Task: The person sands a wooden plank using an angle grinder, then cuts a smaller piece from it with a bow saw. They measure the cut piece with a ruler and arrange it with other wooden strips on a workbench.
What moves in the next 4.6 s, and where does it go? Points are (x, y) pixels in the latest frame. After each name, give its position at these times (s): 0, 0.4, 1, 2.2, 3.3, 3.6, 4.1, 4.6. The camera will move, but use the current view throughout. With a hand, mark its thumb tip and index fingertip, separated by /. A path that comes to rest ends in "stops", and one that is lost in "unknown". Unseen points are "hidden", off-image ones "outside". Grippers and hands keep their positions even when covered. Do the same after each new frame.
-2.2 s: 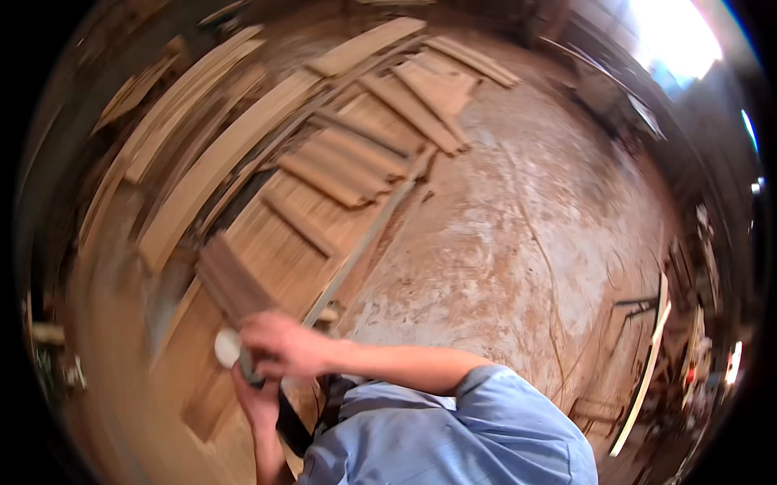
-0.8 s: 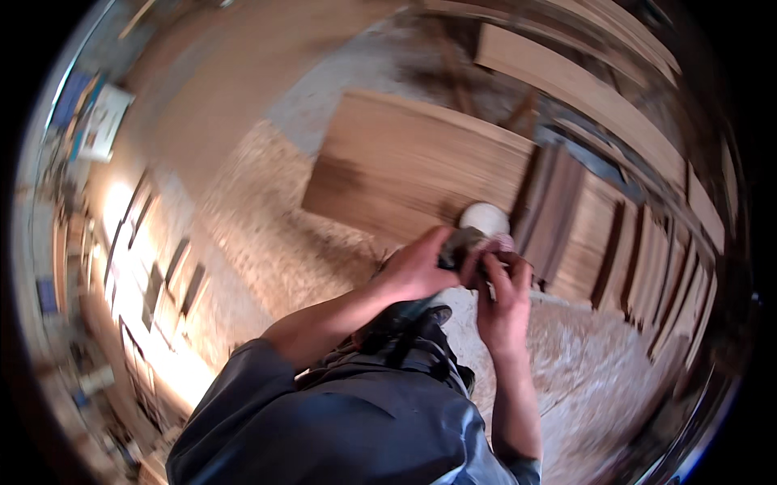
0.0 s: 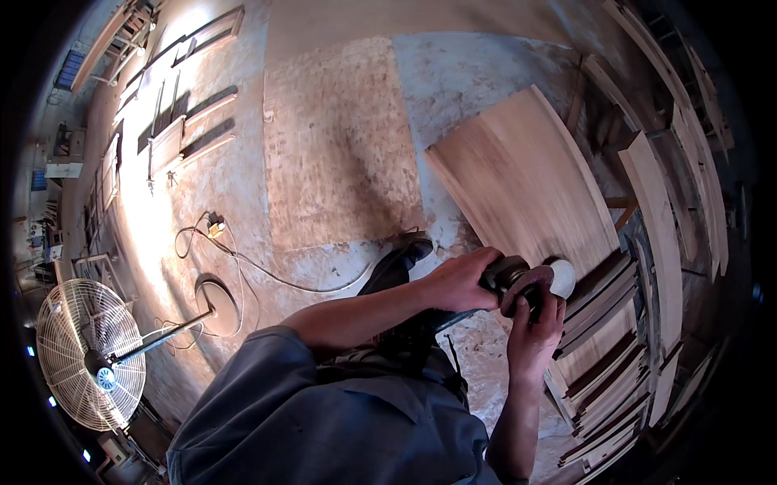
blue angle grinder: (467, 303) (466, 309) (470, 306) (472, 276) (499, 260) (495, 252) (488, 247) (485, 254)
purple sanding disc: (527, 290) (522, 299) (522, 297) (568, 314) (584, 348) (590, 350) stops
white sanding pad with orange backing: (560, 278) (560, 278) (560, 278) (560, 278) (560, 278) (560, 278) (542, 272) (573, 278)
left hand: (497, 305)/(500, 262) (494, 313)/(500, 272) (495, 312)/(501, 269) (477, 283)/(501, 254) (512, 265)/(524, 238) (512, 260)/(524, 230) (501, 251)/(518, 224) (507, 257)/(514, 226)
right hand: (524, 302)/(535, 288) (522, 312)/(535, 287) (519, 310)/(522, 302) (573, 323)/(560, 326) (581, 351)/(582, 345) (575, 311)/(569, 312) (552, 280)/(551, 279) (581, 284)/(570, 282)

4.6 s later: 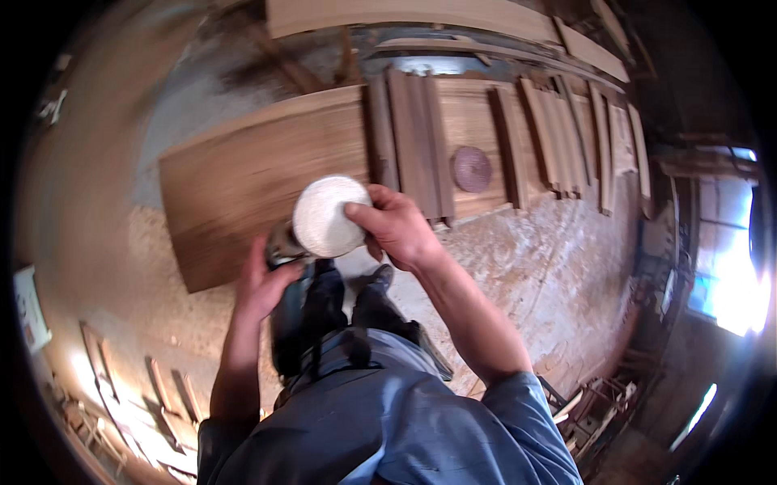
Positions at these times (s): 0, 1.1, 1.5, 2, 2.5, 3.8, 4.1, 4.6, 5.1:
blue angle grinder: (288, 285) (315, 260) (311, 260) (303, 262) (301, 271) (328, 271) (327, 271) (322, 261) (321, 258)
white sanding pad with orange backing: (331, 216) (373, 233) (363, 239) (358, 245) (348, 244) (382, 260) (378, 259) (372, 250) (370, 247)
left hand: (297, 265)/(278, 233) (338, 253)/(302, 215) (336, 261)/(305, 218) (339, 269)/(310, 223) (335, 273)/(313, 224) (346, 277)/(320, 232) (343, 275)/(317, 232) (338, 266)/(311, 223) (337, 263)/(313, 220)
right hand: (347, 203)/(345, 208) (374, 232)/(360, 235) (374, 238)/(379, 200) (366, 263)/(377, 230) (376, 272)/(395, 230) (372, 269)/(384, 241) (378, 262)/(399, 221) (408, 245)/(405, 226) (387, 248)/(387, 211)

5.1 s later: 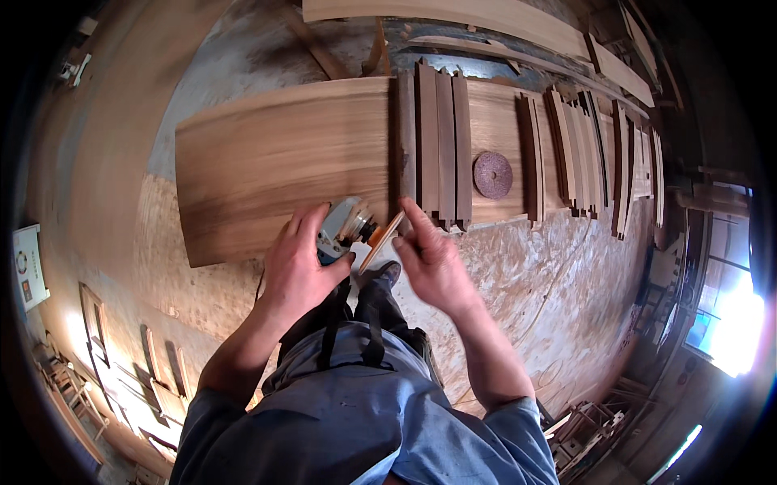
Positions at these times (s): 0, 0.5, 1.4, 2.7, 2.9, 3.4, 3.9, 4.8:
blue angle grinder: (330, 246) (335, 265) (323, 316) (443, 473) outside (492, 481) (510, 473) (520, 462)
white sanding pad with orange backing: (381, 241) (383, 269) hidden outside outside outside (512, 480) (514, 467)
left hand: (345, 254)/(326, 207) (364, 286)/(350, 228) (344, 288)/(313, 246) outside (477, 484)/outside (504, 477)/(491, 472) (517, 476)/(506, 467) (533, 446)/(529, 447)
right hand: (398, 244)/(403, 206) (405, 254)/(397, 257) (314, 315)/(315, 275) (426, 484)/(436, 460) outside/(445, 482) outside/(492, 478) (504, 482)/(508, 471) (517, 469)/(515, 462)

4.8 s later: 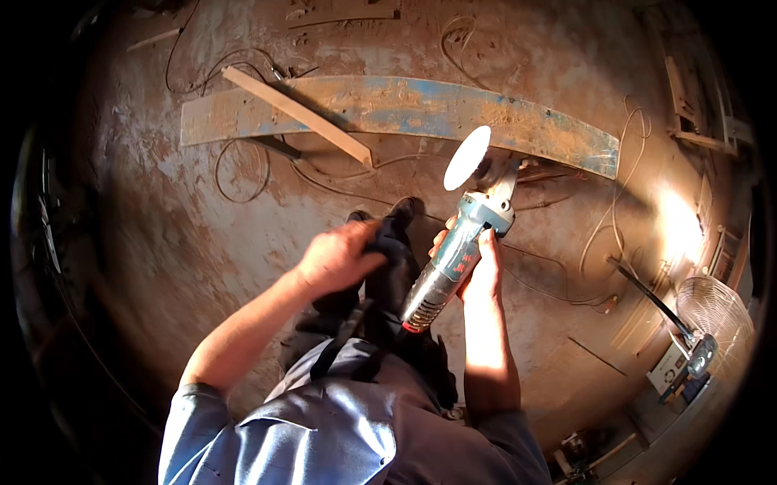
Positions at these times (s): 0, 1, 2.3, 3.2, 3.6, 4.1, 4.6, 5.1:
blue angle grinder: (461, 251) (452, 233) (450, 217) (444, 202) (434, 192) (436, 193) (440, 190) (435, 186)
white sanding pad with orange backing: (467, 158) (467, 171) (467, 159) (446, 154) (432, 144) (436, 144) (440, 143) (435, 139)
wooden strip with notched end: (300, 113) (334, 126) (341, 121) (337, 135) stops
left hand: (376, 258)/(377, 222) (321, 139)/(329, 115) (385, 203)/(386, 167) (340, 151)/(350, 124) stops
right hand: (489, 231)/(463, 211) (468, 224)/(460, 213) (472, 205)/(451, 200) (428, 209)/(435, 200) (414, 197)/(427, 189) (416, 198)/(429, 189) (421, 193)/(432, 186) (418, 187)/(430, 181)

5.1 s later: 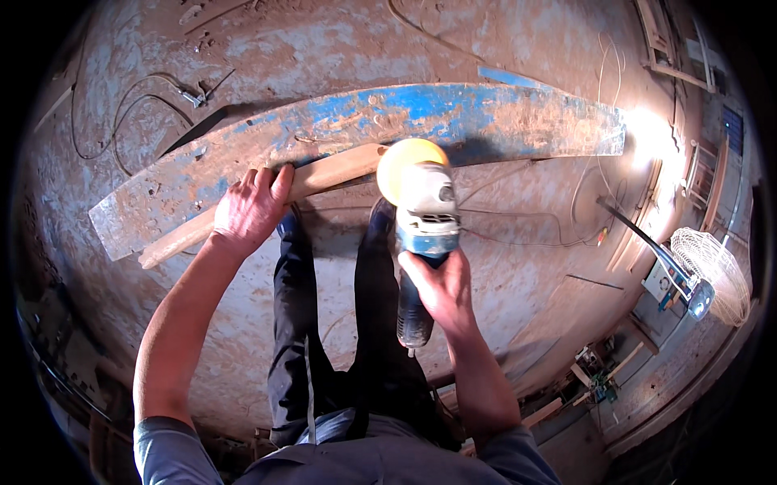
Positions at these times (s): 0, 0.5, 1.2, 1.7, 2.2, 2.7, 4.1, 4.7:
blue angle grinder: (425, 245) (427, 244) (433, 239) (436, 241) (440, 242) (434, 241) (424, 241) (446, 238)
white sanding pad with orange backing: (412, 171) (412, 169) (420, 167) (425, 171) (432, 172) (419, 173) (404, 169) (438, 169)
right hand: (403, 256)/(414, 236) (403, 256)/(418, 234) (411, 248)/(421, 228) (415, 250)/(423, 236) (421, 244)/(424, 237) (411, 251)/(416, 241) (401, 251)/(410, 239) (425, 242)/(428, 235)

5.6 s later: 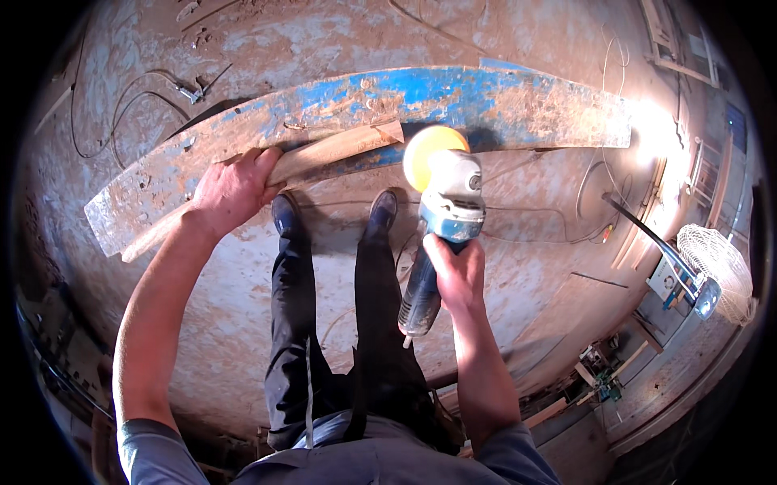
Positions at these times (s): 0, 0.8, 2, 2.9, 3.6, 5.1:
blue angle grinder: (446, 233) (435, 230) (421, 233) (425, 232) (457, 244) (400, 242)
white sanding pad with orange backing: (435, 158) (420, 155) (403, 158) (408, 156) (447, 166) (383, 165)
right hand: (424, 238)/(426, 226) (410, 237)/(418, 224) (399, 245)/(411, 229) (397, 244)/(413, 225) (434, 255)/(438, 243) (373, 258)/(393, 233)

